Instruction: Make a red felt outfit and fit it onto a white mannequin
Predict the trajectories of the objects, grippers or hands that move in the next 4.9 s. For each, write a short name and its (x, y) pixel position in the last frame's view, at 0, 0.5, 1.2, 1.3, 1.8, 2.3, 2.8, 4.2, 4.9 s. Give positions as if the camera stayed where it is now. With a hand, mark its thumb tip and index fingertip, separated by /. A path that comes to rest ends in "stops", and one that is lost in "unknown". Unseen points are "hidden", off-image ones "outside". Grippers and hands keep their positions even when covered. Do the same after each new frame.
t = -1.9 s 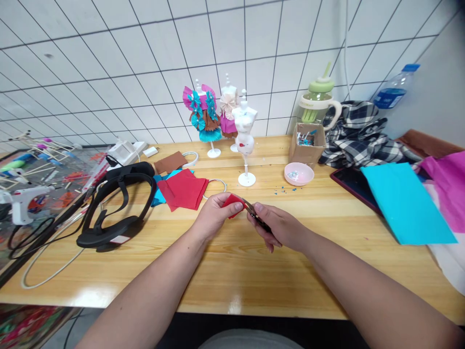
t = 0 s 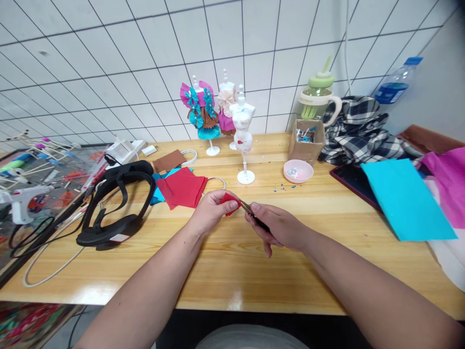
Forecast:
small red felt piece: (230, 203) (231, 202) (234, 206) (234, 207) (236, 207) (238, 212) stops
left hand: (239, 204)/(239, 203) (238, 204)/(238, 201) (242, 209)/(242, 207) (244, 211)/(244, 209) (246, 211)/(245, 210) (239, 204)/(239, 202) (238, 206)/(239, 203) (241, 211)/(240, 205) (243, 214)/(240, 210)

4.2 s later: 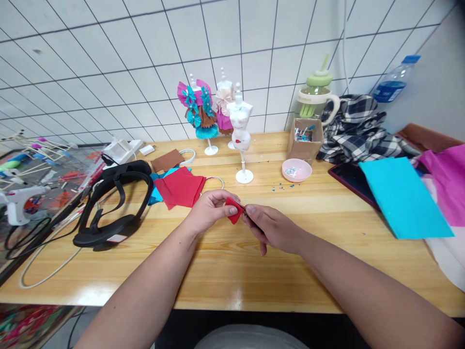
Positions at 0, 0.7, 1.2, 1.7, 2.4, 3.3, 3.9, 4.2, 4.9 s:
small black thread snips: (250, 218) (249, 220) (248, 221) (250, 221) (250, 221) (245, 208) (255, 208) (268, 191) (270, 188)
small red felt piece: (234, 209) (234, 212) (234, 214) (232, 212) (234, 212) (240, 199) (225, 190) (235, 207) (233, 190)
left hand: (239, 211)/(238, 204) (240, 213)/(238, 210) (240, 215)/(237, 212) (238, 214)/(235, 211) (239, 213)/(236, 211) (235, 196)/(235, 201) (221, 184)/(219, 186) (237, 196)/(232, 200) (232, 193)/(232, 189)
right hand: (245, 206)/(250, 227) (244, 208)/(249, 229) (242, 210)/(248, 230) (244, 209)/(248, 230) (243, 207)/(248, 228) (244, 210)/(245, 220) (240, 218)/(259, 219) (250, 202)/(266, 201) (261, 185)/(256, 198)

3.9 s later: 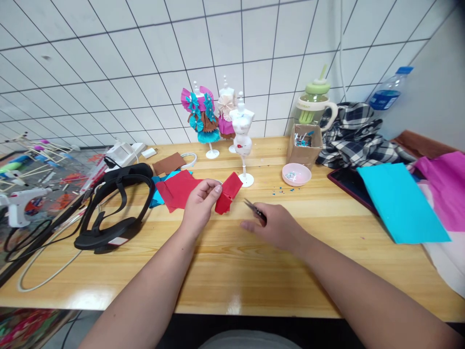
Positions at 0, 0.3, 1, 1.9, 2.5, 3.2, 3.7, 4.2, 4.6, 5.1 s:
small black thread snips: (256, 211) (269, 195) (272, 192) (248, 207) stops
small red felt piece: (227, 194) (237, 210) (235, 193) (240, 197) (241, 198) (243, 197) (244, 195) (244, 196) (246, 202) (246, 203)
left hand: (224, 187)/(221, 190) (239, 200)/(234, 204) (234, 196)/(234, 192) (240, 201)/(241, 196) (242, 202)/(243, 195) (242, 201)/(242, 192) (242, 202)/(242, 192) (240, 202)/(240, 191) (246, 206)/(246, 196) (247, 207)/(246, 197)
right hand: (242, 222)/(260, 222) (252, 206)/(268, 205) (262, 190)/(258, 202) (249, 204)/(247, 217) (250, 203)/(250, 218) (249, 204)/(250, 218) (247, 205)/(251, 219) (249, 205)/(251, 220) (248, 205)/(248, 219) (248, 206)/(244, 215)

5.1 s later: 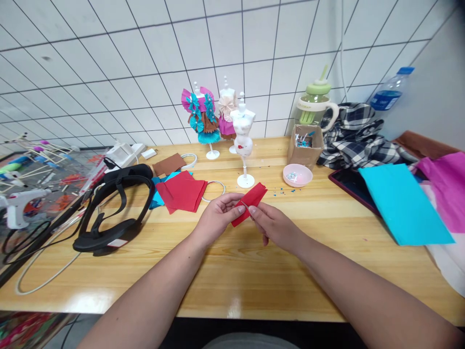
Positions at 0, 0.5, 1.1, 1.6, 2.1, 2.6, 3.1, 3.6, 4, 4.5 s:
small black thread snips: (248, 208) hidden hidden hidden (269, 198) (279, 187) (276, 191) (268, 192) (268, 195) (267, 196)
small red felt piece: (247, 205) (248, 206) (248, 207) (238, 213) (249, 210) (259, 199) stops
stack of red and blue felt sheets: (179, 192) (179, 192) (179, 192) (179, 192) (179, 192) (180, 189) (181, 190) (178, 188) (166, 179) (166, 171)
left hand: (248, 208)/(247, 198) (248, 209)/(247, 200) (251, 212)/(249, 199) (246, 204)/(243, 195) (243, 208)/(241, 198) (186, 194)/(184, 193) (173, 185)/(163, 176) (175, 197)/(165, 196) (160, 184)/(152, 173) (171, 192)/(178, 179)
right hand: (249, 208)/(245, 217) (249, 207)/(250, 220) (248, 207)/(249, 220) (255, 205)/(262, 213) (255, 204)/(257, 205) (271, 190)/(270, 181) (268, 192)/(265, 186) (263, 196)/(259, 191) stops

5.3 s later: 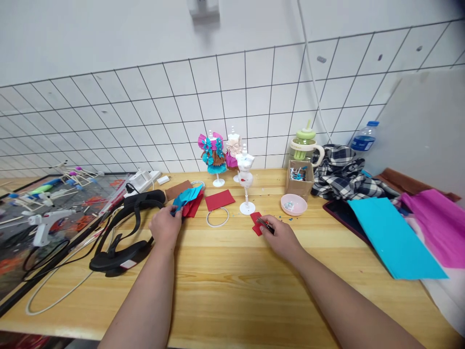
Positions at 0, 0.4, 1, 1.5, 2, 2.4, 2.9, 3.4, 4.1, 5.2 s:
small black thread snips: (267, 225) (266, 225) (262, 237) (260, 235) (264, 234) (271, 220) (256, 240) (255, 243) (254, 244) (258, 239)
large brown felt sheet: (178, 189) (178, 189) (183, 185) (180, 183) (226, 192) (246, 221) (233, 252) (235, 260) (234, 261) (235, 245)
small brown felt sheet: hidden hidden hidden hidden (180, 189) (180, 189) (180, 189) (179, 192) (197, 181) (195, 214)
left hand: (182, 209)/(178, 209) (188, 214)/(181, 201) (186, 188)/(183, 189) (177, 188)/(175, 188) (216, 207)/(218, 196) (235, 227)/(241, 219) (191, 195)/(189, 188) (178, 198)/(178, 201) (188, 190)/(195, 183) (238, 235)/(239, 238)
right hand: (262, 228)/(257, 223) (261, 228)/(257, 223) (263, 239)/(250, 232) (262, 237)/(249, 232) (258, 233)/(251, 221) (258, 222)/(261, 226) (248, 248)/(252, 249) (249, 253)/(254, 252) (249, 252)/(253, 252) (248, 245)/(250, 242)

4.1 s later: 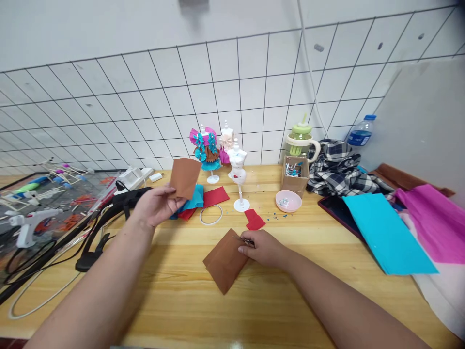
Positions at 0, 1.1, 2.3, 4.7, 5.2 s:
small black thread snips: (248, 241) (251, 237) (256, 227) (236, 237) (235, 238)
large brown felt sheet: (226, 260) (227, 244) (226, 221) hidden hidden
small brown felt sheet: (185, 178) (185, 213) stops
left hand: (178, 188)/(185, 180) (230, 234)/(231, 236) (237, 233)/(238, 223) unknown
right hand: (242, 250)/(246, 250) (241, 243)/(243, 240) (245, 228)/(248, 229) (233, 239)/(233, 247) (232, 241)/(233, 248)

